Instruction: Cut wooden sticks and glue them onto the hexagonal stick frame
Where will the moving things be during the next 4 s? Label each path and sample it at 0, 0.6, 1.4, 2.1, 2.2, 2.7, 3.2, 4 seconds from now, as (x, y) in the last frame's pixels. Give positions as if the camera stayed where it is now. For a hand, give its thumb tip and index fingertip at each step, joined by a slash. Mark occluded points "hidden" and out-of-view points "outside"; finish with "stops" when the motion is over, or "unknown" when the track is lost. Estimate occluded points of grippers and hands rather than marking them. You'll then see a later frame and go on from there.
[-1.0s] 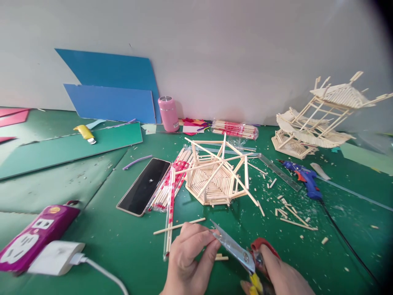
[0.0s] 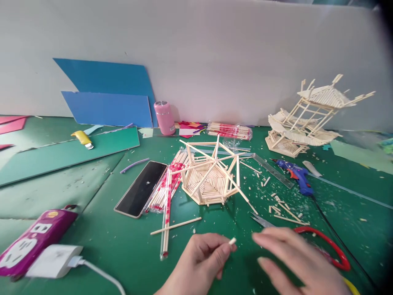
short wooden stick: (229, 244) (217, 213) (222, 193) (220, 192) (221, 192) (221, 192) (221, 192) (223, 206)
left hand: (235, 243)/(240, 255) (220, 212)/(221, 209) (221, 187)/(224, 206) (217, 188)/(221, 209) (218, 187)/(222, 208) (217, 188)/(223, 208) (218, 187)/(223, 205) (226, 202)/(229, 208)
right hand: (267, 252)/(257, 235) (233, 218)/(228, 216) (234, 204)/(235, 191) (233, 198)/(232, 188) (233, 198)/(232, 188) (234, 195)/(231, 190) (235, 197)/(231, 192) (240, 210)/(238, 204)

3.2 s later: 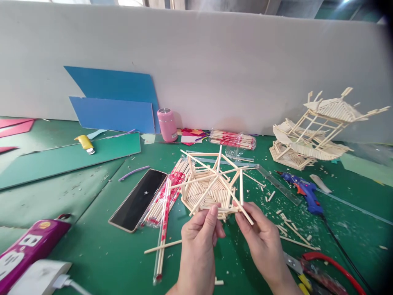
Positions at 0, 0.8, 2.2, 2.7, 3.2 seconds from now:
scissors with red and yellow handles: (300, 267) (300, 267) (302, 270) (285, 275) (266, 282)
short wooden stick: (222, 210) (224, 228) (224, 259) (221, 259) (216, 256)
left hand: (219, 206)/(225, 227) (228, 225)/(231, 231) (230, 259)/(234, 272) (227, 259)/(232, 272) (219, 254)/(226, 264)
right hand: (237, 217)/(233, 209) (243, 233)/(241, 226) (332, 277)/(320, 270) unknown

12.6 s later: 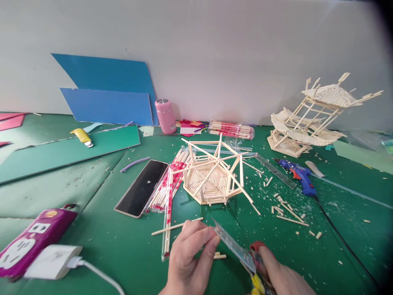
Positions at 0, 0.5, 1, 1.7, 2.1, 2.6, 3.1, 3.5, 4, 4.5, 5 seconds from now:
short wooden stick: (216, 234) (221, 232) (226, 227) (218, 200) (219, 195) (221, 192) stops
left hand: (213, 240)/(222, 238) (221, 235)/(225, 238) (227, 231)/(233, 233) (198, 211)/(193, 194) (205, 202)/(204, 186) (205, 197)/(208, 191) (206, 195)/(211, 188) (205, 195)/(209, 190) (205, 194)/(212, 191) (206, 195)/(211, 191) (207, 196)/(214, 188)

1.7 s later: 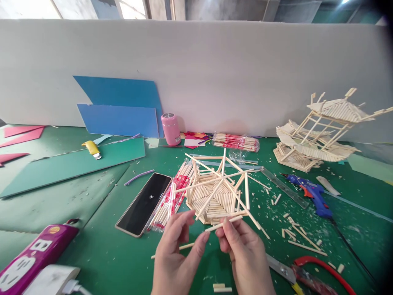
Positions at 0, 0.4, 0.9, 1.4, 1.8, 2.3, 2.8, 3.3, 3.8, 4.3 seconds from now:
short wooden stick: (223, 224) (225, 217) (226, 215) stops
left hand: (202, 235)/(197, 215) (209, 225)/(209, 206) (209, 220)/(212, 212) (210, 217)/(216, 210) (209, 217)/(214, 211) (210, 216)/(217, 213) (211, 218)/(216, 213) (212, 218)/(219, 210) stops
right hand: (225, 220)/(220, 231) (225, 215)/(222, 222) (226, 212)/(223, 219) (226, 211)/(221, 217) (227, 211)/(222, 218) (227, 211)/(222, 221) (227, 212)/(222, 217) (227, 210)/(222, 216) stops

